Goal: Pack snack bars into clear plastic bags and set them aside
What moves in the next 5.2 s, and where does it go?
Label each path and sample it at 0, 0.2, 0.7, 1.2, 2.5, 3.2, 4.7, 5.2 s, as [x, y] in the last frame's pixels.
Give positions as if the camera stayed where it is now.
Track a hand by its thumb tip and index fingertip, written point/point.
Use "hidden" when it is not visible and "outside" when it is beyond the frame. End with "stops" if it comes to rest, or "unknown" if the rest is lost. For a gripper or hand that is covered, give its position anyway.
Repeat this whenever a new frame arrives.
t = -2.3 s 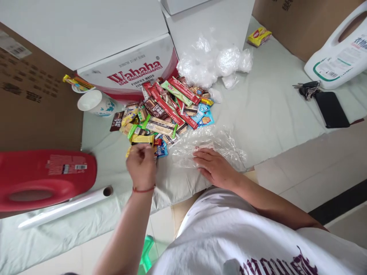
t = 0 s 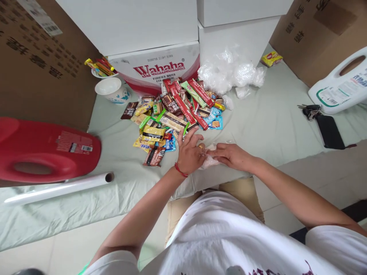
clear plastic bag with pink snack packet: [210, 158] [208, 158] [204, 160] [206, 160] [213, 149] [208, 151] [276, 104] [273, 79]
left hand: [204, 151]/[203, 154] [195, 161]/[199, 163] [180, 162]/[178, 159] [206, 157]/[199, 159] [216, 160]/[217, 150] [207, 157]/[212, 150] [251, 135]/[251, 137] unknown
right hand: [216, 157]/[204, 154] [217, 158]/[206, 157] [219, 170]/[207, 165] [215, 167]/[206, 164] [220, 142]/[220, 146] [212, 159]/[205, 148] [280, 100]/[280, 107] unknown

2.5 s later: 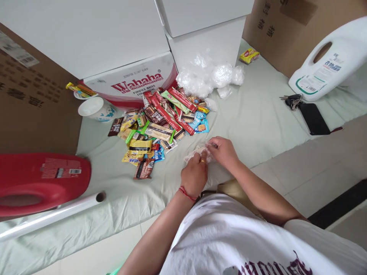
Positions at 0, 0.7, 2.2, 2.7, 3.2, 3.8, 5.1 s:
clear plastic bag with pink snack packet: [201, 153] [195, 156] [259, 99] [252, 75] [246, 54] stops
clear plastic bag: [212, 105] [212, 105] [212, 105] [212, 105] [212, 105] [212, 114] [199, 143]
left hand: [205, 163]/[206, 153] [193, 163]/[198, 155] [235, 134]/[237, 135] unknown
right hand: [206, 145]/[207, 149] [202, 163]/[194, 153] [261, 95]/[263, 101] unknown

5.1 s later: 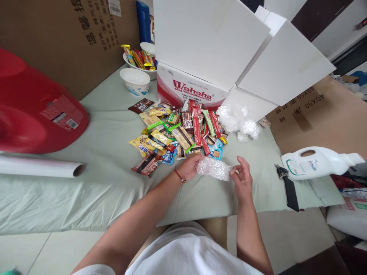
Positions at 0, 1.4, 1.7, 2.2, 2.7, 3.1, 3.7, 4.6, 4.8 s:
clear plastic bag: [214, 168] [217, 160] [213, 160] [210, 156] [212, 162] [217, 168] [215, 168] [214, 157] [215, 159]
left hand: [205, 158]/[202, 159] [207, 155]/[207, 158] [212, 160]/[207, 160] [207, 160]/[206, 158] [211, 159]/[206, 160] [205, 159]/[202, 160] [212, 162]/[210, 162] [211, 164]/[208, 152] [213, 169]/[214, 162]

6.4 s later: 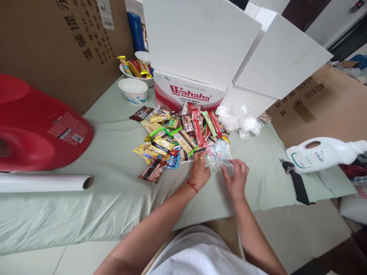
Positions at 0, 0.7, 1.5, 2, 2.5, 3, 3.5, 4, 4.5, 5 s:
clear plastic bag: [218, 156] [218, 153] [219, 167] [222, 166] [220, 169] [228, 168] [227, 173] [220, 174] [218, 179] [213, 184]
left hand: [206, 168]/[208, 154] [213, 161]/[211, 165] [201, 154]/[200, 157] [220, 171]/[219, 161] [208, 155]/[206, 159] [208, 155]/[205, 159] [216, 180]/[224, 172] [211, 165]/[212, 152] [210, 169]/[208, 171] [187, 175]/[184, 185]
right hand: [223, 166]/[229, 160] [222, 163]/[222, 164] [236, 166]/[238, 168] [232, 166]/[233, 168] [237, 171]/[238, 173] [249, 172]/[253, 168] [246, 163]/[247, 155] [223, 178]/[218, 179] [232, 191]/[227, 191] [240, 202]/[235, 202]

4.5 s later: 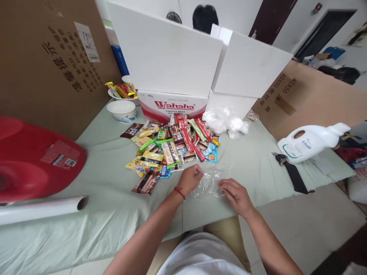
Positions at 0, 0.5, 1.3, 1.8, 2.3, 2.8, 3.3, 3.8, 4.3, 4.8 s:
clear plastic bag: [210, 183] [206, 188] [206, 195] [208, 198] [210, 194] [214, 192] [208, 198] [204, 198] [208, 198] [209, 198]
left hand: [203, 174]/[201, 177] [178, 184]/[177, 194] [171, 198]/[176, 209] [204, 173]/[197, 177] unknown
right hand: [224, 192]/[219, 193] [236, 203]/[230, 204] [205, 206]/[196, 194] [209, 209]/[203, 195] [210, 211]/[205, 197] [204, 216]/[197, 204] [225, 186]/[223, 177] [189, 151]/[192, 144] [199, 134]/[206, 132] [199, 137]/[206, 133]

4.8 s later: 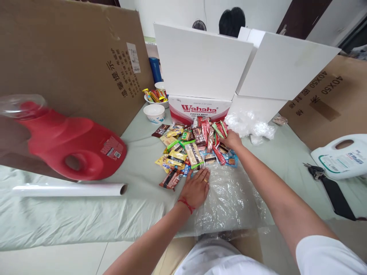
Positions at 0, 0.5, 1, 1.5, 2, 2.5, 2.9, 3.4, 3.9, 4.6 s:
bunch of red and green snack bars: [220, 130] [221, 124] [232, 124] [222, 185] [220, 188] [224, 189] [227, 187] [229, 189] [224, 189] [229, 189]
right hand: [220, 137]/[227, 133] [218, 133]/[224, 130] [228, 138]/[228, 129] [227, 197]/[221, 176] [219, 198]/[217, 176] [217, 198]/[215, 182] [211, 197]/[210, 180] [212, 202]/[209, 183] [224, 199]/[222, 182] [239, 218]/[230, 212]

